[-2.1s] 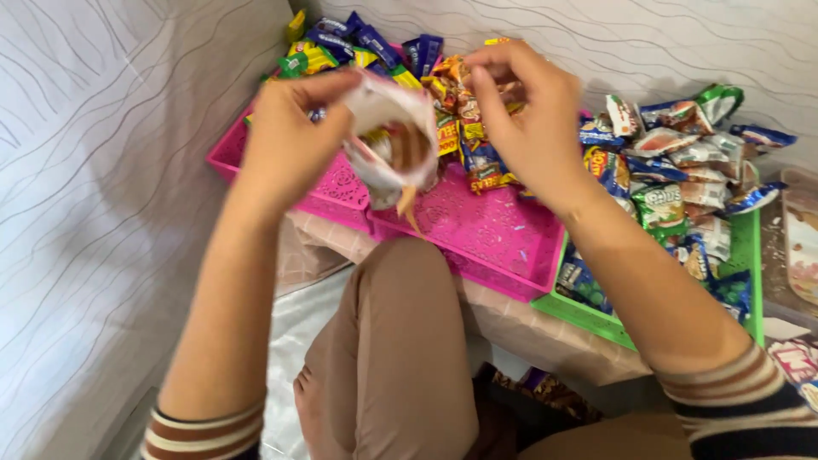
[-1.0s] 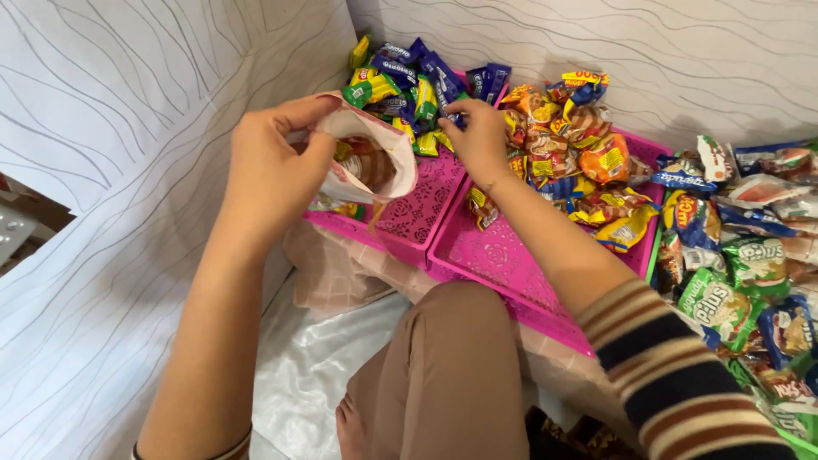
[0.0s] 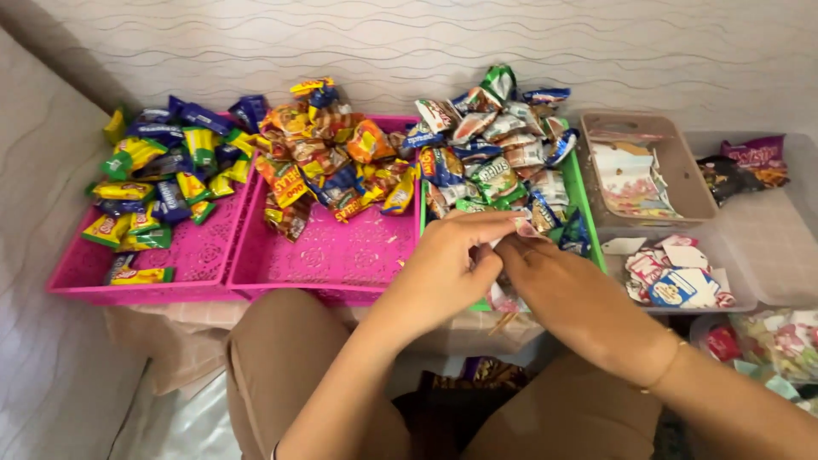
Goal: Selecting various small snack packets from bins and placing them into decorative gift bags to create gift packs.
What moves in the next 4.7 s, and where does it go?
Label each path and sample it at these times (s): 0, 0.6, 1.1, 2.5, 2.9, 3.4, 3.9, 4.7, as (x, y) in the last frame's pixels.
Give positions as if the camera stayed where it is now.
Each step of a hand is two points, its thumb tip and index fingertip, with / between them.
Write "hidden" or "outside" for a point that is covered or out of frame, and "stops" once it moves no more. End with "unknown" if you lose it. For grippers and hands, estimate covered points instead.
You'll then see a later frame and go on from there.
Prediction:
floral gift bag with gold ribbon: (514, 262) (514, 233) (499, 227) (562, 256) (591, 251) (569, 248) (571, 261) (552, 261)
left hand: (484, 260)/(520, 223) (512, 264)/(530, 224) (508, 276)/(517, 237) (532, 263)/(535, 251) (563, 264)/(570, 248) (549, 294)/(567, 316) (535, 271)/(529, 289) (535, 261)/(540, 296)
right hand: (520, 287)/(506, 258) (534, 233)/(521, 239) (530, 235)/(529, 232) (579, 297)/(590, 248) (555, 289)/(549, 307) (561, 304)/(547, 315) (579, 330)/(612, 288) (550, 314)/(551, 277)

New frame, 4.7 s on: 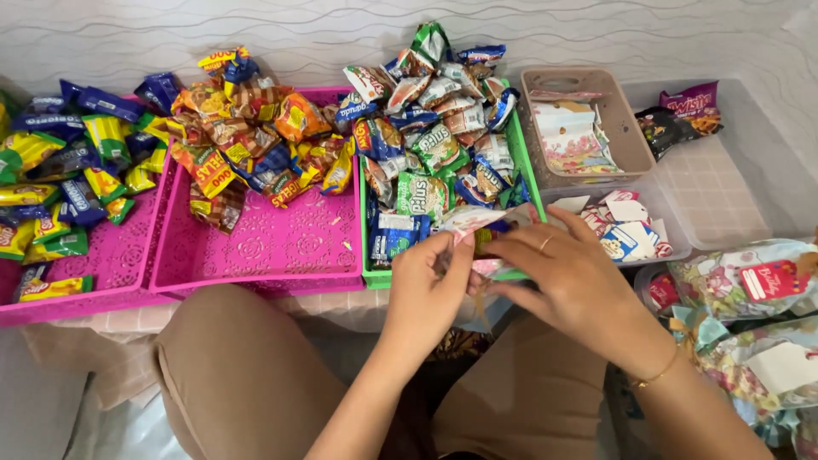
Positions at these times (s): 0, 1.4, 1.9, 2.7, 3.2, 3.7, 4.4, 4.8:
floral gift bag with gold ribbon: (488, 238) (514, 242) (509, 240) (483, 233) (489, 239) (494, 241) (487, 228) (486, 224)
left hand: (470, 240)/(477, 276) (476, 232)/(481, 263) (491, 272)/(492, 312) (492, 259)/(500, 263) (495, 263)/(504, 271) (495, 258)/(515, 264) (491, 243)/(512, 250) (490, 239)/(516, 245)
right hand: (491, 292)/(490, 255) (491, 284)/(479, 279) (507, 289)/(494, 307) (526, 351)/(521, 345) (540, 295)/(542, 281) (521, 322)/(513, 312) (583, 224)/(580, 220) (607, 200)/(610, 189)

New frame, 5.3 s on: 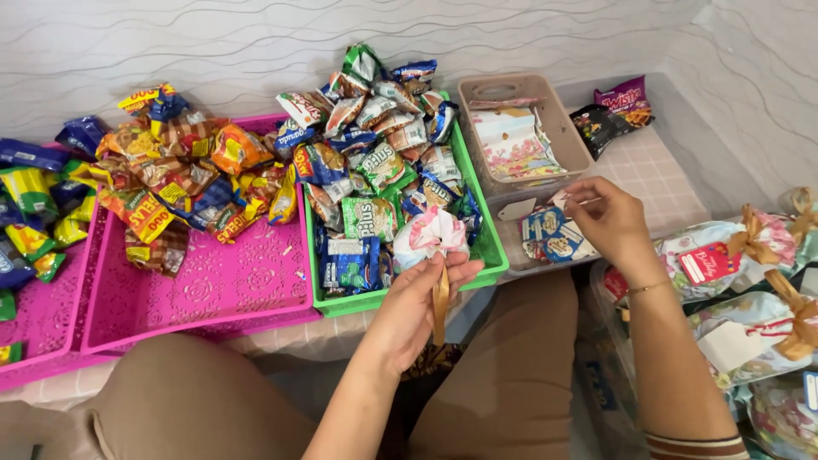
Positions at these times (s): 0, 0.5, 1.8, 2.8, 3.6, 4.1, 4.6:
floral gift bag with gold ribbon: (431, 240) (429, 242) (430, 240) (429, 260) (437, 255) (427, 257) (437, 244)
paper gift tag: hidden hidden (495, 257) (465, 311) (457, 295) stops
left hand: (435, 254)/(463, 255) (435, 254)/(461, 255) (446, 252)/(474, 246) (439, 291)/(456, 299) (431, 296)/(450, 296) (450, 312)/(457, 304) (436, 279)/(463, 267)
right hand: (569, 206)/(569, 191) (539, 244)/(536, 239) (484, 285)/(499, 270) (484, 293)/(503, 287) (510, 294)/(496, 299) (487, 300)/(479, 291) (479, 276)/(469, 272)

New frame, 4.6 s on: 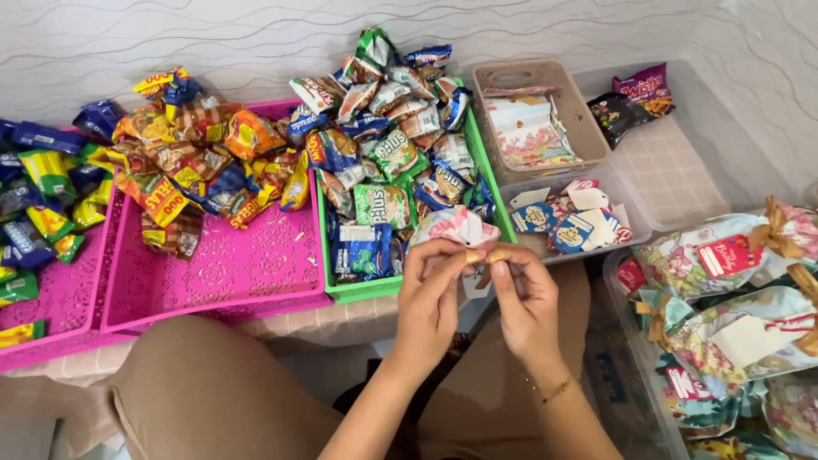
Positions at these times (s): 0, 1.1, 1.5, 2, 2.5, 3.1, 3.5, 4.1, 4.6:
floral gift bag with gold ribbon: (454, 231) (441, 237) (440, 239) (436, 238) (435, 236) (441, 235) stops
paper gift tag: (476, 286) hidden hidden hidden hidden (457, 294) (459, 290) (458, 286) hidden
left hand: (453, 264)/(481, 253) (460, 271)/(459, 254) (460, 275)/(454, 281) (455, 280)/(448, 289) (453, 283)/(446, 289) (466, 267)/(451, 271) (464, 259)/(451, 265) (459, 253)/(446, 261) (440, 249)/(428, 260)
right hand: (495, 263)/(485, 259) (473, 274)/(478, 257) (475, 272)/(470, 262) (473, 266)/(468, 259) (472, 267)/(466, 267) (459, 276)/(471, 271) (460, 264)/(471, 256) (465, 261)/(469, 256) (500, 243)/(500, 242)

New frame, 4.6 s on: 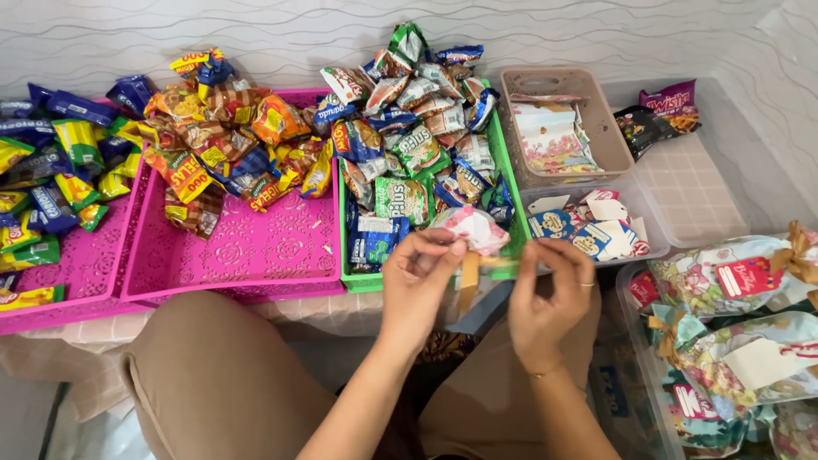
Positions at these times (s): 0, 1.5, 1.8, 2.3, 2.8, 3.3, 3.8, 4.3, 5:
floral gift bag with gold ribbon: (469, 233) (469, 232) (465, 232) (451, 235) (477, 241) (685, 283) (792, 421) (789, 403) (799, 423)
paper gift tag: hidden hidden hidden hidden hidden hidden (763, 423) (757, 403) (788, 412)
left hand: (463, 247)/(450, 258) (472, 252)/(461, 258) (463, 253)/(448, 258) (436, 242)/(417, 234) (487, 259)/(493, 252) (546, 330)/(546, 270) (442, 306)/(440, 263) (422, 314)/(421, 275) (425, 318)/(428, 291)
right hand: (524, 246)/(525, 245) (473, 284)/(487, 268) (482, 277)/(489, 270) (494, 255)/(497, 258) (463, 290)/(529, 220) (636, 350)/(670, 297) (769, 408)/(804, 415) (718, 424)/(817, 430) (770, 369)/(784, 388)

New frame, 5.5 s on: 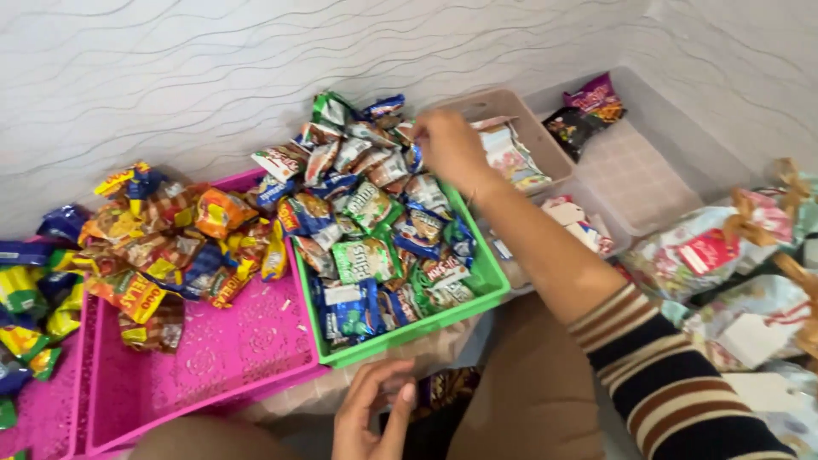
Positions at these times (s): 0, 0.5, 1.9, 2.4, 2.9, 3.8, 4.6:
empty floral gift bag: (509, 156) (479, 159) (479, 147) (465, 238) (493, 258) (499, 210) (535, 159)
purple and black Twistko packet: (573, 129) (573, 129) (573, 129) (573, 129) (573, 129) (573, 129) (551, 128)
left hand: (411, 394)/(412, 371) (412, 379)/(415, 359) (485, 233)/(451, 201) (473, 207)/(462, 218) (467, 213)/(458, 227) (473, 217)/(484, 188) (497, 156)/(508, 133)
right hand: (432, 142)/(420, 140) (474, 130)/(484, 121) (506, 119)/(498, 109) (493, 229)/(483, 219) (504, 216)/(495, 217) (516, 235)/(513, 233) (560, 149)/(548, 138)

